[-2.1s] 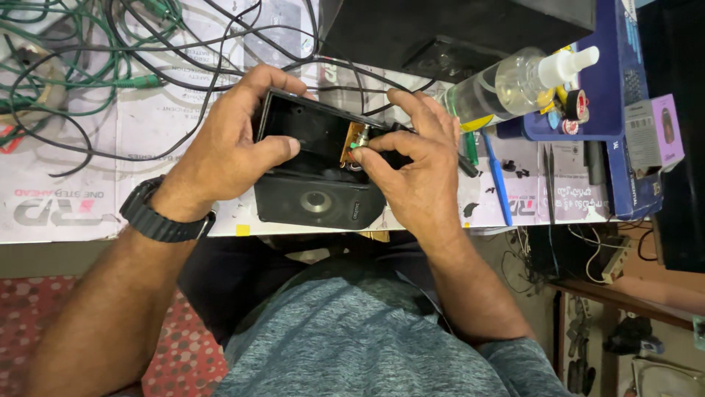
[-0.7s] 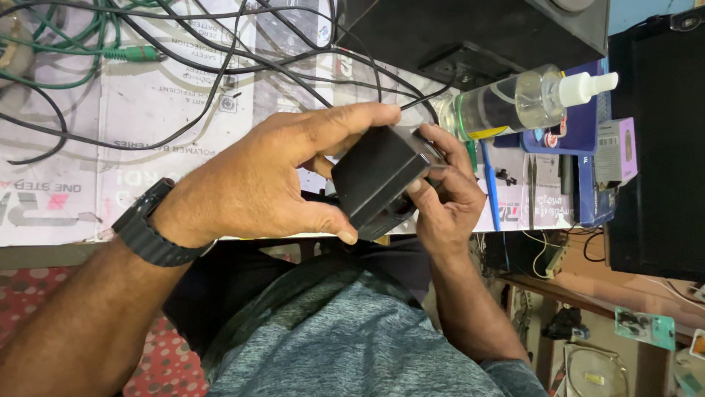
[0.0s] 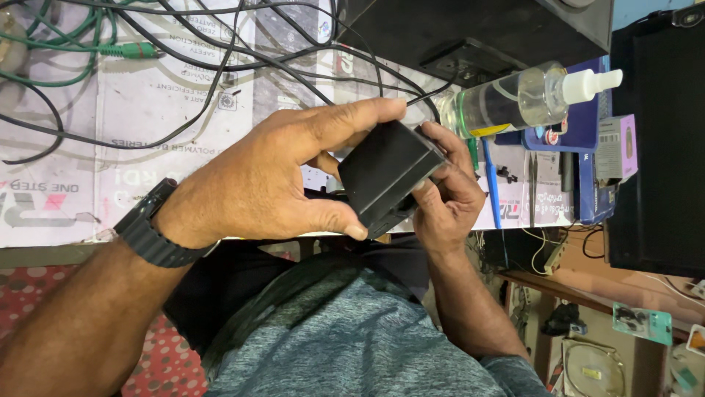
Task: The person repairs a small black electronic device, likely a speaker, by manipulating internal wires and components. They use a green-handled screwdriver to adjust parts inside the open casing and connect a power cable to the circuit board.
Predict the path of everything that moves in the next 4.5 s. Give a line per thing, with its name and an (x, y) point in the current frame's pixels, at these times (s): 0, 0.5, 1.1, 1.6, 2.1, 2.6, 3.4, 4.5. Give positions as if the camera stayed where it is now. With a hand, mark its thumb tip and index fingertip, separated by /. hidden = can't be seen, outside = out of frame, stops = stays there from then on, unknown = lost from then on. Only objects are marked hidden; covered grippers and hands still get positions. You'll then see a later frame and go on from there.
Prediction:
black speaker casing: (386, 179) (357, 164) (357, 158) (357, 157) (348, 161) (347, 164) (350, 163) (353, 161)
small brown circuit board: hidden (396, 157) (367, 132) (363, 130) (359, 126) (358, 127) (358, 128) (355, 117)
left hand: (357, 236)/(399, 101) (359, 202)/(375, 66) (332, 119)/(350, 4) (347, 137)/(330, 60) (334, 134)/(313, 68) (336, 138)/(312, 67) (345, 127)/(340, 123) (344, 117)/(336, 119)
right hand: (401, 157)/(401, 136) (395, 167)/(404, 159) (374, 208)/(445, 121) (357, 206)/(434, 124) (373, 191)/(430, 120) (371, 184)/(433, 113) (364, 185)/(420, 130) (364, 178)/(419, 119)

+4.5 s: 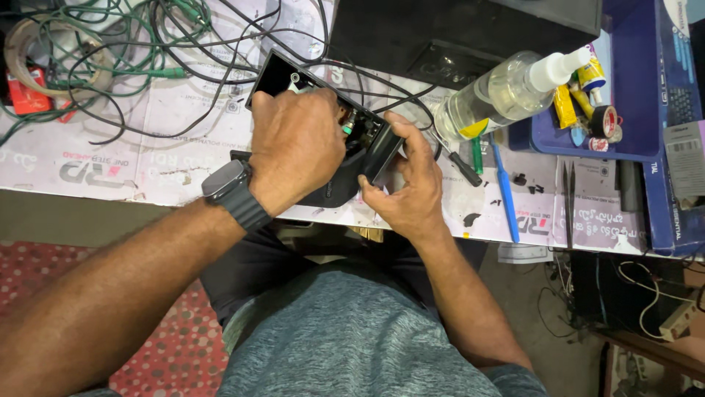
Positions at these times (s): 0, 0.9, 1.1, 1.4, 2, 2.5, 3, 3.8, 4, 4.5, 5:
small brown circuit board: (345, 125) (344, 120) (343, 120) (342, 119) (342, 120) (345, 120) (343, 123) (358, 125) (359, 126) hidden hidden
left hand: (332, 122)/(327, 125) (333, 119)/(326, 123) (327, 122)/(328, 121) (331, 129)/(324, 126) (331, 129)/(323, 127) (329, 126)/(319, 133) (318, 140)/(314, 134) (343, 97)/(353, 121) (357, 122)/(344, 139) (353, 133)/(328, 139) (351, 133)/(331, 141)

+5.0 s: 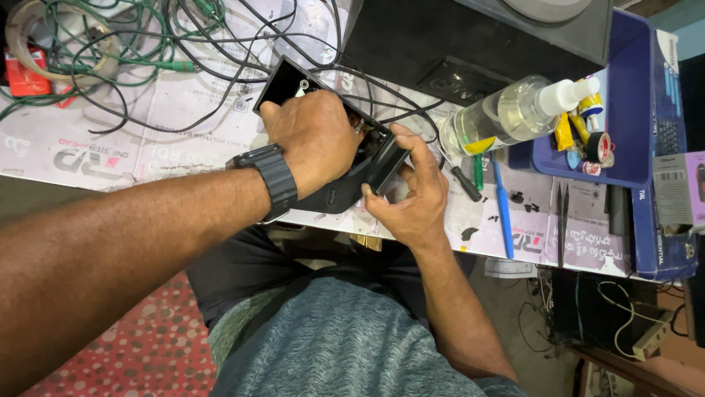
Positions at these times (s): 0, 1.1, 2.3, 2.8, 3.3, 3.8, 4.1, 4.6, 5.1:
black speaker casing: (352, 170) (318, 169) (312, 162) (309, 161) (313, 158) (319, 152) (331, 148) (331, 149) (331, 156)
small brown circuit board: hidden (350, 133) (356, 133) (354, 135) (358, 134) (360, 126) (373, 124) (368, 128) (363, 134)
green-handled screwdriver: (478, 170) (478, 170) (478, 170) (478, 170) (478, 170) (478, 170) (478, 170) (478, 170) (507, 156)
left hand: (355, 135)/(334, 142) (324, 147)/(333, 110) (331, 145)/(340, 124) (331, 141)/(337, 122) (335, 147)/(341, 122) (335, 137)/(347, 114) (349, 137)/(354, 108) (349, 139)/(361, 111) (349, 143)/(361, 115)
right hand: (360, 183)/(397, 126) (362, 188)/(400, 130) (362, 194)/(373, 142) (363, 208)/(366, 139) (364, 205)/(373, 139) (424, 188)/(432, 138) (500, 197)/(506, 182) (545, 194)/(553, 187) (497, 170)/(505, 174)

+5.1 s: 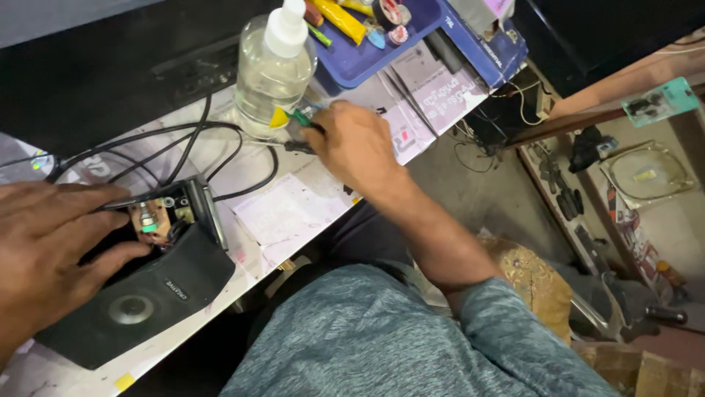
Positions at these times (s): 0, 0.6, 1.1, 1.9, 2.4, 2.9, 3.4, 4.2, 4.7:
black speaker casing: (138, 273) (128, 286) (121, 295) (125, 291) (131, 288) stops
small brown circuit board: (150, 222) (140, 230) (138, 236) (143, 235) (146, 233) stops
green-handled screwdriver: (302, 118) (349, 194) (216, 223) (219, 213) (226, 208) (225, 205) (218, 208) (223, 204) (217, 205)
left hand: (146, 241)/(125, 212) (134, 260)/(110, 234) (127, 266)/(104, 248) (135, 267)/(106, 249) (137, 260)/(117, 240) (142, 260)/(120, 238) (142, 257)/(125, 233) (143, 259)/(123, 234) (143, 257)/(122, 238)
right hand: (310, 131)/(320, 127) (341, 206)/(341, 189) (219, 230)/(208, 225) (216, 221)/(213, 211) (227, 213)/(231, 203) (223, 209)/(228, 201) (216, 212)/(220, 204) (223, 205)/(224, 197) (210, 206)/(217, 200)

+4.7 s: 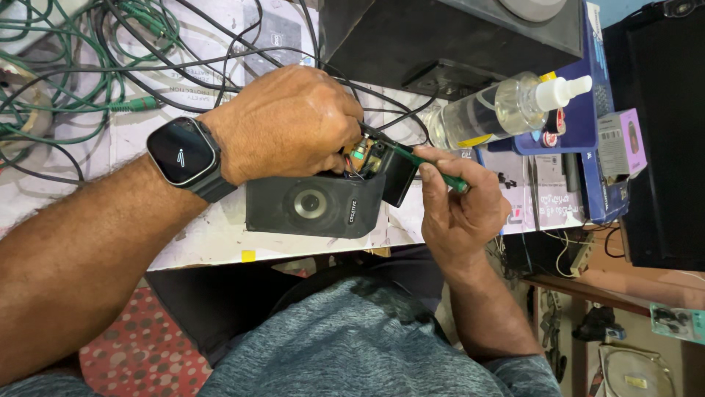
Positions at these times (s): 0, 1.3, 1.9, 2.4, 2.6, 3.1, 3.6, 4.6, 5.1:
green-handled screwdriver: (424, 165) (414, 169) (411, 170) (424, 174) (426, 174) (434, 173) (435, 170) (436, 159) (436, 155)
right hand: (428, 164)/(445, 163) (412, 171)/(432, 170) (412, 171)/(430, 170) (429, 173)/(448, 171) (432, 171)/(449, 171) (442, 170)/(461, 168) (440, 167)/(458, 163) (444, 157)/(460, 153) (444, 152)/(459, 148)

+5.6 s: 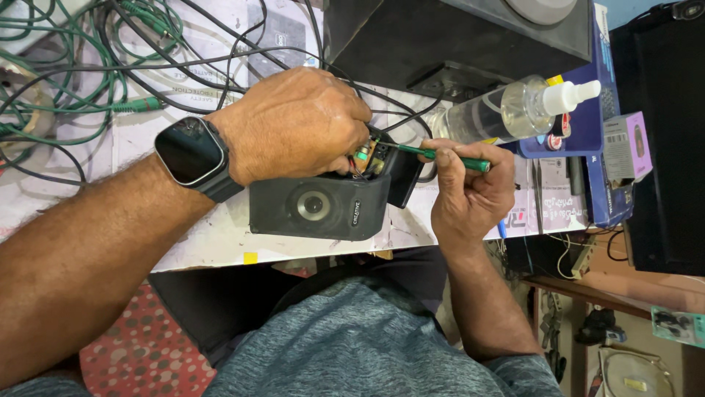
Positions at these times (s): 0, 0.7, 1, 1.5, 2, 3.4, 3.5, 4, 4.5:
black speaker casing: (323, 186) (323, 188) (338, 196) (330, 185) (331, 181) (328, 179) (328, 180) (328, 181) (327, 174)
small brown circuit board: (363, 156) (363, 157) (353, 157) (349, 151) (345, 147) (344, 144) (344, 145) (342, 146) (341, 137)
green-handled screwdriver: (437, 156) (439, 163) (420, 158) (407, 154) (411, 156) (415, 154) (426, 155) (501, 138) (405, 154)
left hand: (343, 169)/(346, 143) (342, 176)/(339, 147) (335, 147)/(324, 139) (349, 148)/(322, 152) (348, 148)/(325, 150) (347, 145)/(325, 147) stops
right hand: (447, 155)/(462, 150) (451, 159)/(465, 156) (430, 156)/(446, 155) (414, 151)/(432, 150) (418, 153)/(436, 150) (432, 155)/(446, 147) (451, 161)/(461, 148) (489, 118)/(503, 91) (358, 184)/(373, 147)

